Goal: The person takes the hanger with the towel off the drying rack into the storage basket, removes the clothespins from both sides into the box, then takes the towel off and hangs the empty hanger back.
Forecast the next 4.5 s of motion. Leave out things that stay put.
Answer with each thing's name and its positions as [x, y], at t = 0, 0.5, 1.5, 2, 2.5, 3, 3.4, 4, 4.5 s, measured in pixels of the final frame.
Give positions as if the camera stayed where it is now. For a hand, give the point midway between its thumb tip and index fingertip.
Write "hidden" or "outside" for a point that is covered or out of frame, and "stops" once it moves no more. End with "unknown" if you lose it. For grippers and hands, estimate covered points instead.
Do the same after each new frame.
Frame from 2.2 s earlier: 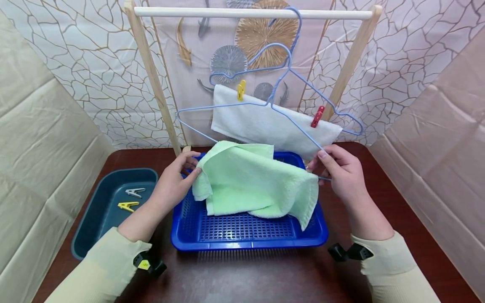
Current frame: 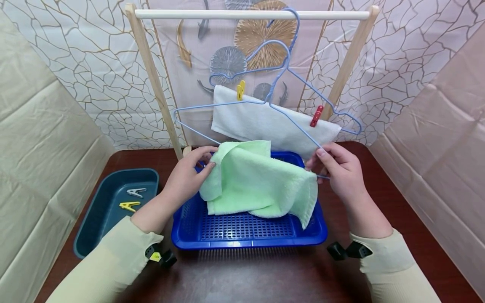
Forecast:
light green towel: [257, 181] [257, 179] [259, 179] [256, 195] [253, 209] stops
thin light blue wire hanger: [267, 103] [270, 102] [276, 101] [279, 102] [279, 103] [269, 103] [257, 100] [246, 79] [239, 62]
left hand: [222, 156] [220, 163] [219, 169] [219, 172] [216, 173] [208, 167] [198, 156] [176, 131] [167, 111]
right hand: [320, 154] [321, 152] [323, 151] [324, 151] [325, 152] [320, 150] [314, 145] [304, 125] [295, 110]

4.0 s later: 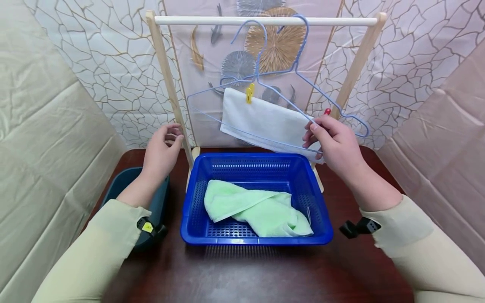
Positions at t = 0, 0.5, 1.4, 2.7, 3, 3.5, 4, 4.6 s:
thin light blue wire hanger: [255, 82] [249, 66] [232, 56] [224, 71] [223, 71] [223, 71] [218, 72] [218, 72]
left hand: [187, 131] [180, 112] [182, 106] stops
right hand: [312, 127] [303, 112] [286, 104] [277, 111] [276, 111] [279, 112] [291, 114] [308, 112]

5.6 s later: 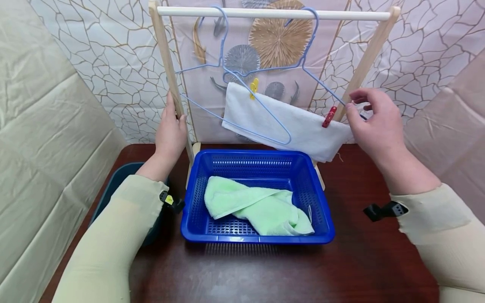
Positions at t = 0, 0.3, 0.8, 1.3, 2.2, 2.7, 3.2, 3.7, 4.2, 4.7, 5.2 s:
blue hanger with notched shoulders: [302, 66] [302, 66] [302, 66] [302, 66] [304, 66] [313, 58] [329, 55] [337, 60] [363, 68] [395, 82] [412, 102]
white towel: [284, 125] [284, 125] [284, 125] [286, 124] [286, 125] [291, 120] [297, 116] [306, 121] [320, 129] [339, 137] [349, 151]
yellow clothespin: [254, 88] [254, 88] [254, 88] [255, 88] [255, 88] [260, 81] [268, 73] [276, 79] [293, 84] [317, 92] [328, 110]
red clothespin: [330, 117] [330, 117] [330, 117] [329, 117] [330, 117] [337, 114] [347, 113] [355, 119] [375, 129] [398, 142] [412, 158]
left hand: [184, 102] [184, 102] [183, 103] [183, 103] [184, 103] [184, 102] [183, 102] [182, 105] [184, 111] stops
right hand: [353, 100] [355, 102] [350, 107] [346, 108] [346, 105] [353, 102] [365, 105] [375, 112] [396, 123] [422, 144] [439, 162]

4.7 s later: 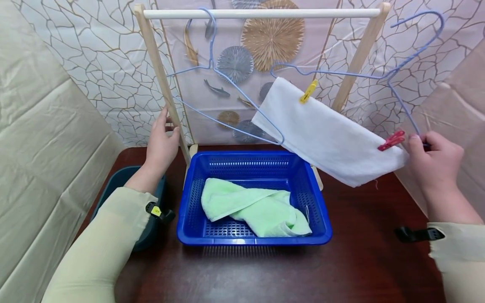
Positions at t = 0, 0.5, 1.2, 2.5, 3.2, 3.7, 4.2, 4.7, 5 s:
blue hanger with notched shoulders: [387, 79] [404, 100] [427, 122] [337, 118] [286, 119] [269, 119] [262, 121] [259, 121] [258, 122]
white towel: [327, 138] [337, 152] [349, 170] [298, 180] [264, 181] [252, 181] [246, 181] stops
yellow clothespin: [308, 92] [320, 109] [333, 136] [261, 149] [223, 155] [211, 155] [206, 156] stops
red clothespin: [392, 141] [406, 156] [425, 172] [368, 164] [326, 159] [311, 157] [304, 156] stops
left hand: [179, 115] [178, 114] [177, 113] [179, 121] [179, 128] [179, 131] [164, 133] [149, 145] [157, 154]
right hand: [418, 141] [435, 159] [453, 174] [384, 151] [340, 150] [325, 147] [318, 146] stops

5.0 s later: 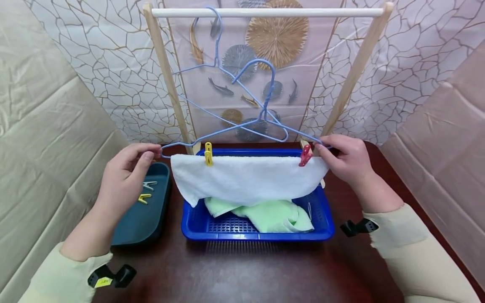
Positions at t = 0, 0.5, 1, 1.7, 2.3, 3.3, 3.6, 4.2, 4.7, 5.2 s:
yellow clothespin: [208, 153] [208, 154] [205, 156] [201, 156] [203, 156] [199, 160] [199, 162] [198, 162] [199, 160] [202, 159]
left hand: [164, 150] [193, 163] [202, 160] [206, 157] [209, 155] [204, 161] [204, 163] [202, 163] [202, 160] [203, 158]

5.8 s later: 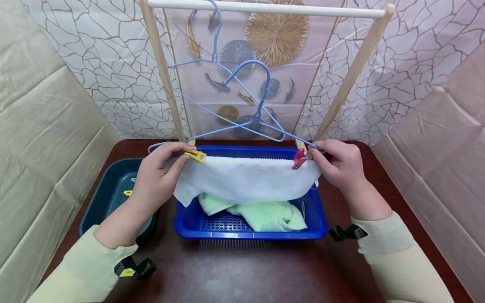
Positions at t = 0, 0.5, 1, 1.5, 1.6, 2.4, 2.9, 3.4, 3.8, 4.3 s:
blue hanger with notched shoulders: [256, 121] [258, 120] [259, 119] [262, 119] [262, 118] [263, 119] [263, 119] [262, 119] [267, 119] [270, 118]
yellow clothespin: [196, 156] [191, 151] [182, 147] [169, 150] [165, 151] [144, 161] [136, 172] [134, 190] [134, 200] [134, 208]
red clothespin: [299, 159] [299, 158] [301, 157] [301, 157] [301, 157] [303, 158] [303, 158] [303, 158] [307, 158] [310, 159]
left hand: [196, 153] [192, 147] [184, 142] [171, 145] [168, 146] [151, 157] [146, 170] [147, 187] [146, 198] [145, 206]
right hand: [314, 149] [314, 148] [315, 148] [316, 148] [316, 148] [317, 149] [318, 150] [317, 150] [321, 150] [325, 150]

